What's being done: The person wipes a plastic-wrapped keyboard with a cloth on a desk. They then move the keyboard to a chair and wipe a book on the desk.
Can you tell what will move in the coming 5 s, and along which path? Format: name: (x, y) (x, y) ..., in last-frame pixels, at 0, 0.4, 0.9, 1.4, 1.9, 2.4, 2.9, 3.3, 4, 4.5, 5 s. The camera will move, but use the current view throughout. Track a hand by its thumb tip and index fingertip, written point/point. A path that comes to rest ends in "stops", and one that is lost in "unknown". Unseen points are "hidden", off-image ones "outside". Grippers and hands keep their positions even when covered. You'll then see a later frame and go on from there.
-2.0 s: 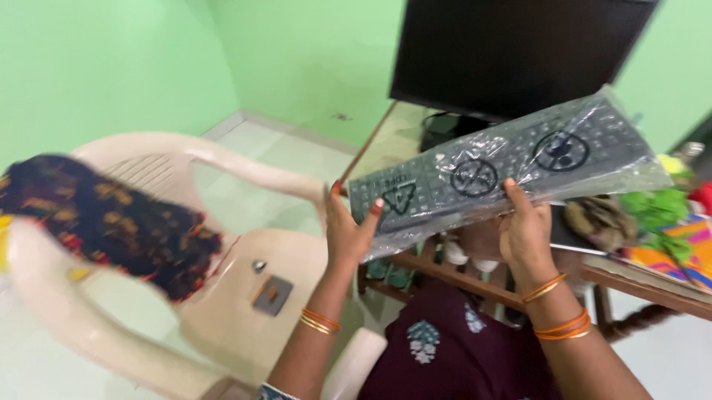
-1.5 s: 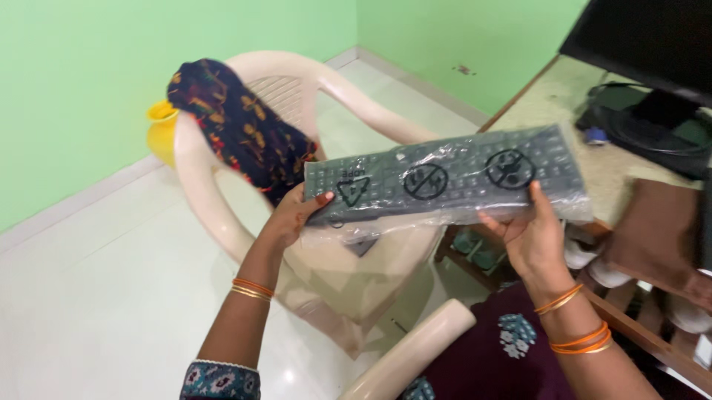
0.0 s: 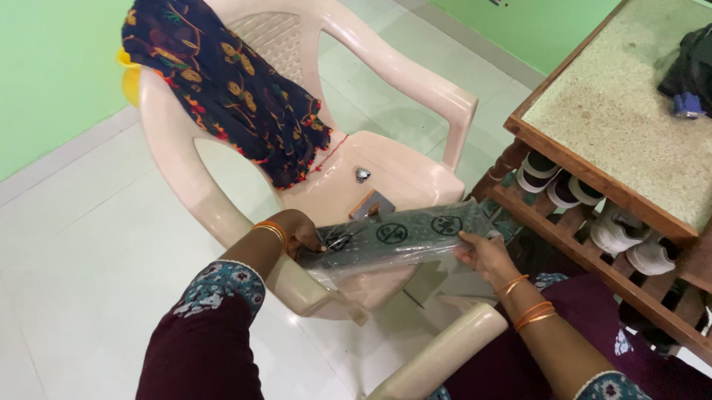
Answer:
plastic-wrapped keyboard: (395, 236) (389, 220) (371, 206) (368, 206) (366, 204) (368, 201) (451, 251) stops
small grey and orange case: (372, 207) (372, 207) (372, 207) (372, 207) (355, 177) (351, 177) (363, 189) (375, 203) stops
left hand: (322, 251)/(301, 253) (321, 232)/(304, 229) (297, 226)/(292, 218) (318, 207)/(304, 189) (353, 178)/(346, 164) (349, 167)/(342, 149) (422, 189)/(433, 167) (653, 277)/(670, 260) outside outside outside
right hand: (461, 232)/(463, 233) (451, 223)/(474, 222) (430, 212)/(453, 217) (412, 202)/(447, 169) (395, 227)/(402, 189) (405, 207)/(416, 178) outside outside outside outside outside

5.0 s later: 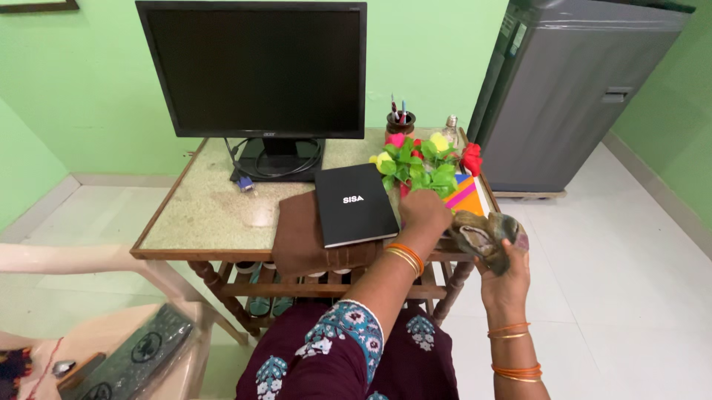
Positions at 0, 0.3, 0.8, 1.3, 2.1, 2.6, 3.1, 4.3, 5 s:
crumpled brown-grey wiping cloth: (487, 237) (486, 239) (488, 232) (483, 233) (454, 233) (366, 189) (403, 177) (379, 161) (436, 205)
bunch of artificial flowers: (423, 164) (412, 156) (349, 159) stops
colourful orange, blue and pink book: (458, 200) (458, 200) (458, 200) (436, 197) (381, 182) (382, 189) (381, 191) (394, 193) (384, 188)
left hand: (447, 210)/(432, 211) (382, 176)/(377, 177) (391, 196)/(388, 186) (427, 199)/(418, 206) (387, 201)/(382, 179) (372, 196)/(378, 178) (375, 192)/(379, 179) (380, 195)/(386, 180) (369, 187)/(379, 177)
right hand: (507, 242)/(510, 230) (504, 241)/(512, 230) (484, 240)/(507, 232) (483, 240)/(498, 233) (480, 243)/(479, 232) (377, 207)/(384, 164) (404, 192)/(416, 160) (382, 174)/(386, 154) (424, 201)/(433, 189)

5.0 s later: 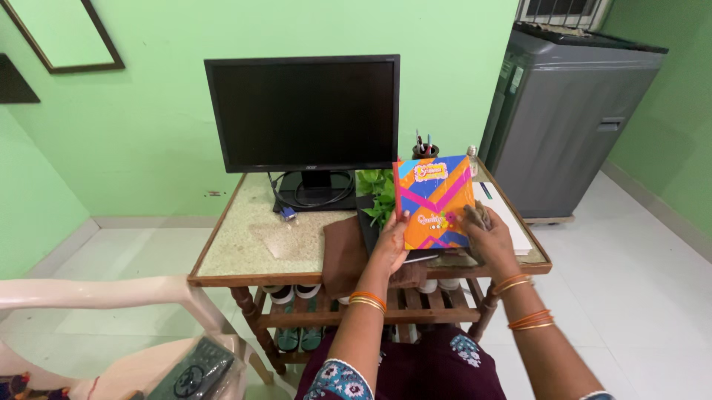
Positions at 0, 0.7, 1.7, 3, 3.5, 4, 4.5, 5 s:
crumpled brown-grey wiping cloth: (479, 218) (413, 237) (440, 229) (385, 213) (438, 214) (444, 239) (407, 262) (403, 220)
colourful orange, blue and pink book: (436, 203) (422, 212) (419, 217) (436, 227) (431, 243) (425, 234) (423, 224) (421, 226)
left hand: (406, 210)/(411, 202) (393, 208)/(417, 214) (389, 206)/(412, 210) (375, 204)/(407, 201) (406, 211)/(415, 213) (397, 210)/(414, 211) (391, 208)/(408, 206) (389, 210)/(407, 208)
right hand: (459, 219)/(464, 209) (408, 253)/(412, 223) (443, 197)/(442, 199) (387, 219)/(379, 195) (446, 199)/(451, 185) (448, 226)/(464, 213) (418, 272)/(410, 250) (413, 237)/(414, 213)

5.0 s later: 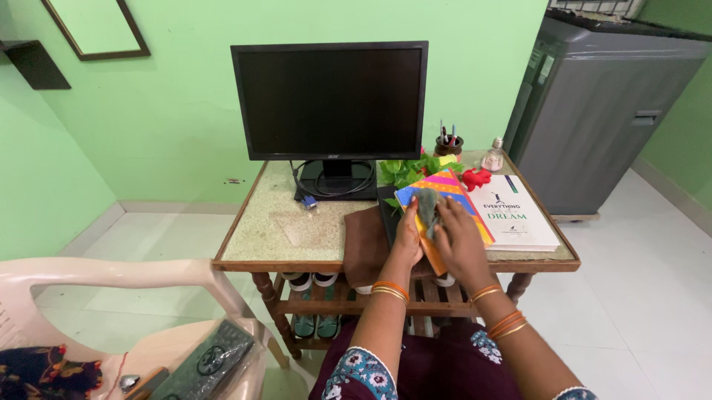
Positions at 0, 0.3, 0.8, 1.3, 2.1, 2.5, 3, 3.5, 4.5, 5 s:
crumpled brown-grey wiping cloth: (428, 210) (422, 206) (421, 184) (468, 185) (481, 213) (514, 225) (447, 211) (464, 196) (452, 240) (524, 239)
colourful orange, blue and pink book: (445, 217) (445, 217) (457, 227) (450, 232) (452, 232) (455, 228) (454, 228) (450, 231) (447, 212) (478, 201)
left hand: (412, 200)/(431, 198) (411, 198)/(431, 197) (416, 199)/(437, 198) (423, 201)/(437, 204) (424, 202)/(440, 203) (420, 199)/(438, 202) (417, 199)/(438, 202) (416, 199)/(441, 209) (403, 198)/(431, 196) (433, 205)/(436, 197)
right hand: (438, 228)/(440, 203) (433, 227)/(434, 199) (435, 200)/(436, 177) (472, 190)/(476, 174) (490, 233)/(497, 214) (523, 214)/(513, 206) (443, 242)/(445, 211) (461, 203)/(472, 178) (457, 257)/(448, 231) (509, 220)/(521, 214)

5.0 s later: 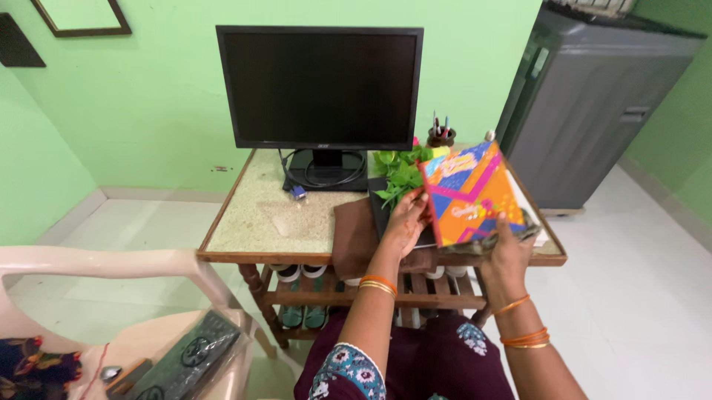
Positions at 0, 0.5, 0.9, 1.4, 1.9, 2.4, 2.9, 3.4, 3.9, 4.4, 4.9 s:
crumpled brown-grey wiping cloth: (514, 233) (516, 215) (428, 203) (466, 183) (421, 192) (464, 192) (472, 227) (465, 189) (441, 206) (502, 232) (444, 236)
colourful orange, blue and pink book: (469, 194) (447, 204) (453, 207) (448, 212) (466, 214) (446, 216) (452, 214) (450, 215) (457, 216) (452, 209) (414, 191)
left hand: (425, 198)/(428, 190) (420, 200)/(423, 188) (415, 193)/(425, 187) (421, 197)/(429, 189) (425, 200)/(429, 188) (430, 206)/(434, 193) (429, 205)/(434, 193) (430, 201)/(435, 192) (422, 198)/(430, 192) (416, 196)/(422, 188) (418, 208)/(436, 202)
right hand: (500, 215)/(512, 209) (498, 211)/(524, 201) (422, 235)/(428, 200) (463, 195)/(477, 168) (414, 199)/(409, 177) (463, 195)/(478, 175) (462, 244)/(475, 218) (460, 198)/(471, 171) (434, 219)/(444, 190) (482, 231)/(492, 221) (445, 263)/(447, 231)

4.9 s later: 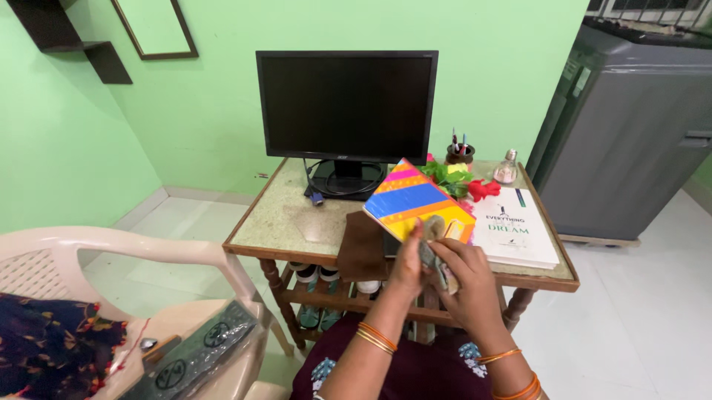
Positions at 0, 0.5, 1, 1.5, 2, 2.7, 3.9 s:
crumpled brown-grey wiping cloth: (435, 251) (475, 225) (432, 196) (433, 202) (416, 201) (395, 196) (397, 193)
colourful orange, blue and pink book: (418, 208) (451, 240) (422, 193) (410, 197) (406, 193) (405, 188) (401, 186)
left hand: (416, 223)/(442, 221) (441, 243)/(453, 237) (426, 203)/(427, 197) (416, 212)/(418, 205) (410, 211)/(410, 199) (406, 214)/(405, 195) outside
right hand: (435, 278)/(437, 246) (458, 248)/(480, 214) (444, 217)/(449, 196) (447, 211)/(454, 207) (425, 223)/(421, 196) (408, 208)/(406, 200) (404, 204)/(413, 190)

